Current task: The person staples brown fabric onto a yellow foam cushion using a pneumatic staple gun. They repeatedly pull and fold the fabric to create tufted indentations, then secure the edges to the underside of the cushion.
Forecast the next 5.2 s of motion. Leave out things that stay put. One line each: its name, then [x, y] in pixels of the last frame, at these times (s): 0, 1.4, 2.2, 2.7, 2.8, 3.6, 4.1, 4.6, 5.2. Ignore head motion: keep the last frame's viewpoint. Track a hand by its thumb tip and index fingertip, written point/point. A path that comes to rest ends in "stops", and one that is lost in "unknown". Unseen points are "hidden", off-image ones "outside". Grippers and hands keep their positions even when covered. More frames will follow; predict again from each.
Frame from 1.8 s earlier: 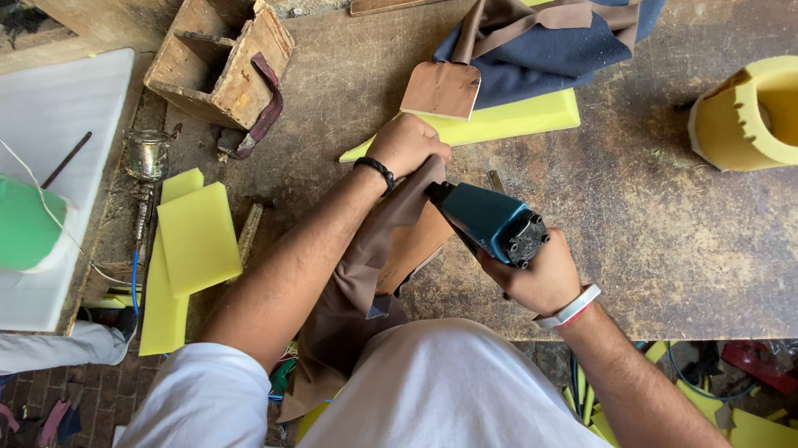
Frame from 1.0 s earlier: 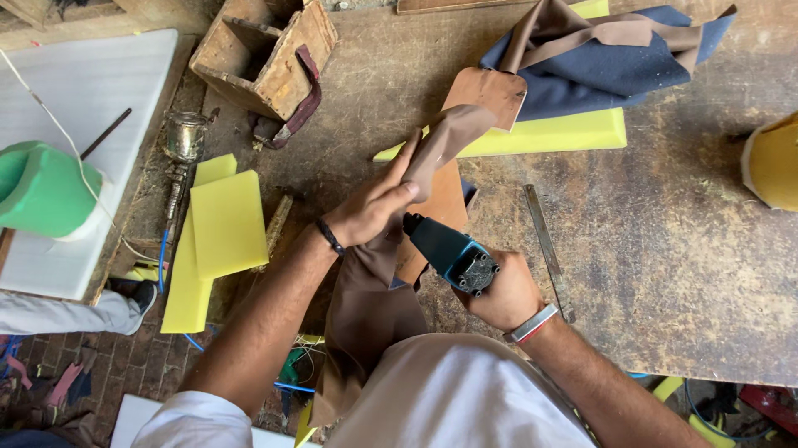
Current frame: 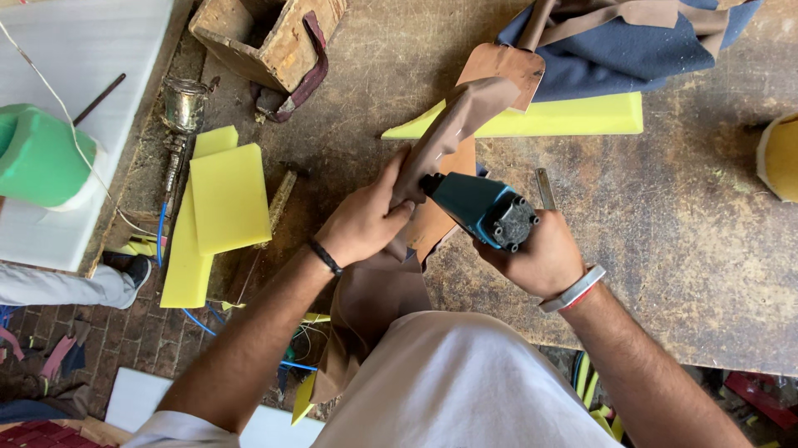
blue pneumatic staple gun: [481, 212] [601, 247] stops
brown fabric tufted cushion with plywood back: [421, 214] [389, 221] [382, 234] [381, 233] [383, 234] [383, 233] [384, 236] [380, 230] [444, 200]
left hand: [413, 211]/[399, 141] [369, 304]/[386, 282] [414, 289]/[432, 274] [420, 290]/[433, 276] [421, 291]/[432, 280] [425, 299]/[425, 302] [425, 306]/[431, 304] [399, 338]/[405, 310] [394, 354]/[396, 316]
right hand: [482, 247]/[490, 236] [498, 270]/[492, 277] [442, 300]/[445, 290] [442, 300]/[443, 302] [443, 301]/[444, 305] [453, 311]/[454, 315] [448, 310]/[459, 315] [444, 302]/[460, 306] [473, 240]/[471, 245]

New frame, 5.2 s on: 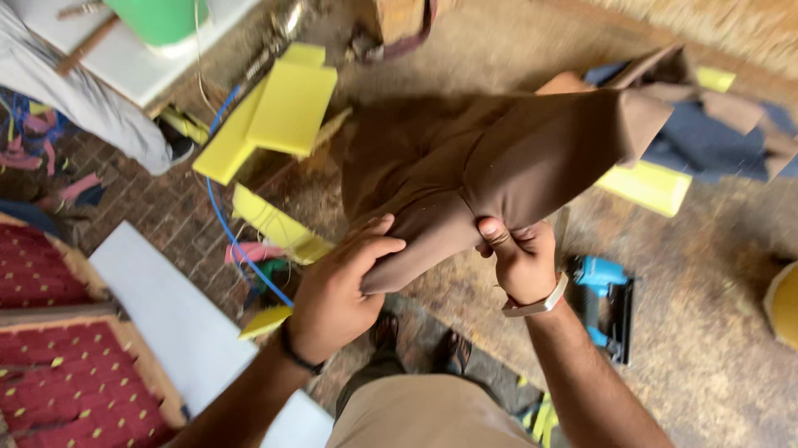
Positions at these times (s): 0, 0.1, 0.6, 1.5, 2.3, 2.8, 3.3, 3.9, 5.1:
blue pneumatic staple gun: [603, 299] [603, 299] [603, 299] [603, 299] [603, 299] [607, 285] [387, 300] [412, 287] [551, 298]
brown fabric tufted cushion with plywood back: [480, 174] [504, 149] [416, 145] [421, 162] [420, 208] [434, 221] [433, 222] [439, 218] [429, 220]
left hand: [376, 280]/[395, 242] [370, 274]/[395, 217] [383, 56]/[415, 111] [375, 168]/[390, 176] [358, 231]/[353, 205] [374, 245]/[362, 214] [381, 255]/[366, 215] [386, 262]/[373, 219] [343, 163]/[363, 161]
right hand: [486, 224]/[482, 231] [508, 188]/[497, 202] [427, 74]/[413, 114] [388, 173]/[380, 187] [438, 253]/[442, 250] [585, 300]/[631, 289] [430, 320]/[428, 294] [447, 308]/[451, 284] [401, 172]/[360, 209]

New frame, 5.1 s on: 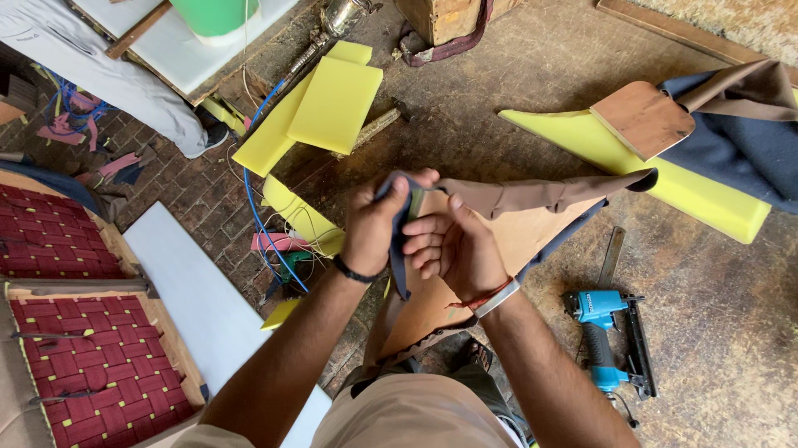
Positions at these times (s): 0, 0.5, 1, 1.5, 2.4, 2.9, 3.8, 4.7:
blue pneumatic staple gun: [608, 339] [608, 339] [608, 339] [608, 339] [510, 344] [517, 345] [553, 344] [539, 347]
brown fabric tufted cushion with plywood back: [486, 249] [478, 245] [467, 249] [484, 261] [521, 276] [520, 286] [512, 296] [518, 305]
left hand: [398, 179]/[419, 179] [371, 169]/[425, 176] [384, 208]/[389, 229] [404, 225]/[410, 236] [438, 277]/[453, 231] [452, 301]/[464, 249] [473, 284]/[498, 236] [446, 326]/[485, 249]
right hand: [460, 194]/[410, 228] [412, 219]/[406, 252] [375, 234]/[381, 258] [391, 249]/[388, 265] [498, 378]/[507, 358] [503, 385]/[511, 357] [529, 372]/[535, 362] [523, 380]/[533, 382]

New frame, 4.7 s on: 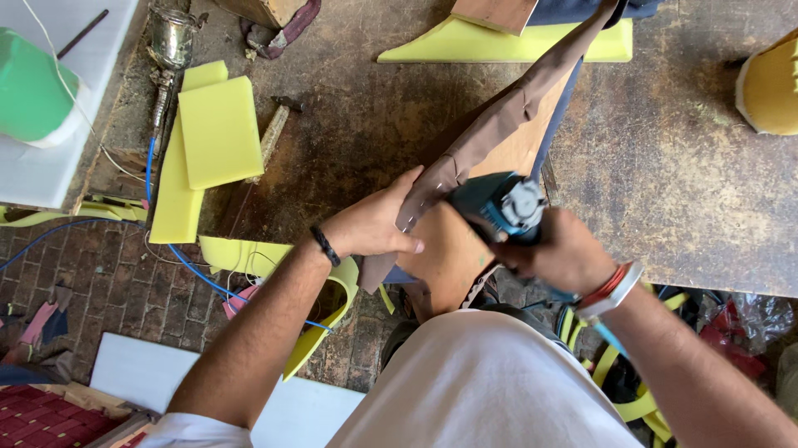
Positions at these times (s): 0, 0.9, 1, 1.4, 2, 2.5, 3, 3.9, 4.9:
blue pneumatic staple gun: [501, 214] [608, 186] [608, 186] [608, 186] [597, 171] [569, 127] [554, 155] [553, 186] [590, 195]
brown fabric tufted cushion with plywood back: [468, 193] [461, 214] [458, 213] [449, 210] [456, 206] [452, 208] [455, 209] [456, 202] [481, 180]
left hand: [420, 247]/[415, 165] [473, 125]/[489, 135] [473, 123]/[486, 124] [484, 139]/[488, 125] [478, 156]/[488, 116] [474, 164]/[486, 107] [472, 184]/[471, 122] [424, 192]/[415, 139] [371, 160]/[396, 156]
right hand: [505, 250]/[514, 249] [515, 129]/[506, 152] [505, 136]/[496, 156] [493, 136]/[486, 153] [572, 202]/[593, 183] [551, 169]/[540, 161] [537, 193]/[533, 191] [540, 218]/[550, 221] [448, 198]/[439, 146]

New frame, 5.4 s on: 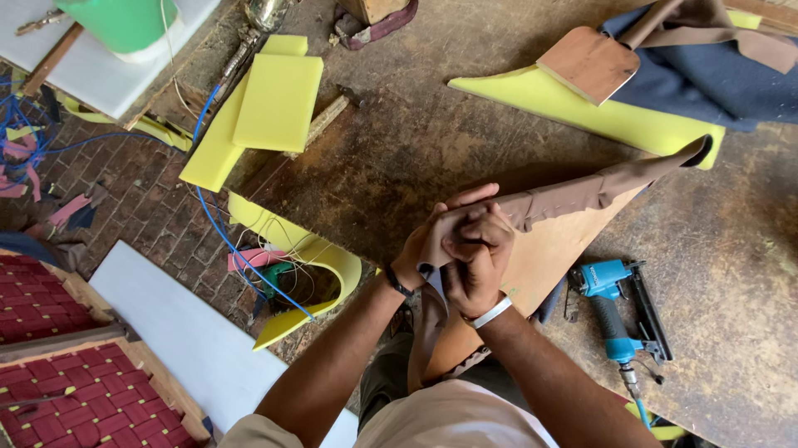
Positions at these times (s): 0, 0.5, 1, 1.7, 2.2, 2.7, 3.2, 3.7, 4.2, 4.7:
blue pneumatic staple gun: [617, 307] [617, 307] [617, 307] [617, 306] [644, 336] [674, 369] [611, 388] [631, 421] [674, 413] outside
brown fabric tufted cushion with plywood back: [517, 249] [538, 263] [533, 258] [553, 279] [559, 289] [573, 301] [573, 297] [605, 314] [598, 315] [601, 309]
left hand: [471, 226]/[490, 193] [484, 250]/[497, 231] [502, 232]/[501, 201] [531, 242]/[525, 206] [562, 242]/[556, 204] [579, 271]/[582, 211] [526, 271]/[549, 226] [562, 313]/[575, 253] [560, 307]/[574, 249] [537, 323]/[538, 264]
right hand: [449, 244]/[455, 248] [499, 270]/[491, 258] [525, 232]/[513, 252] [595, 312]/[637, 295] [596, 338]/[616, 302] [616, 354]/[633, 315] [584, 386]/[604, 379] [610, 413]/[622, 385] [633, 388]/[659, 374] [603, 423]/[611, 383]

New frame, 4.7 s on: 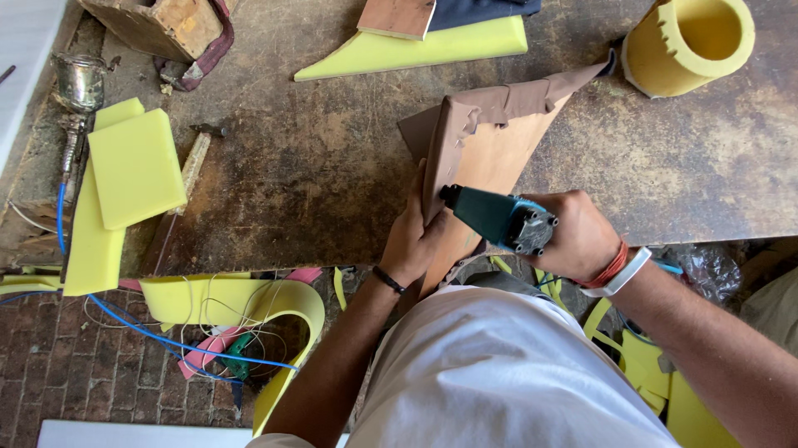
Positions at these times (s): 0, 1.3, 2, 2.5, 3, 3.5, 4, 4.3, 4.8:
blue pneumatic staple gun: [499, 220] [540, 191] outside stops
brown fabric tufted cushion with plywood back: [480, 168] [429, 143] [173, 40] outside outside [296, 152] [305, 129] [309, 121] [301, 123]
left hand: [445, 211]/[417, 160] [372, 181]/[353, 127] outside outside outside [343, 68]/[325, 35] [356, 53]/[331, 69] [359, 57]/[341, 62] [337, 76]/[350, 49]
right hand: [523, 246]/[512, 214] [526, 215]/[535, 204] [449, 78]/[473, 12] outside outside [363, 97]/[375, 74] [368, 42]/[360, 35] [369, 44]/[365, 39] [340, 60]/[345, 52]

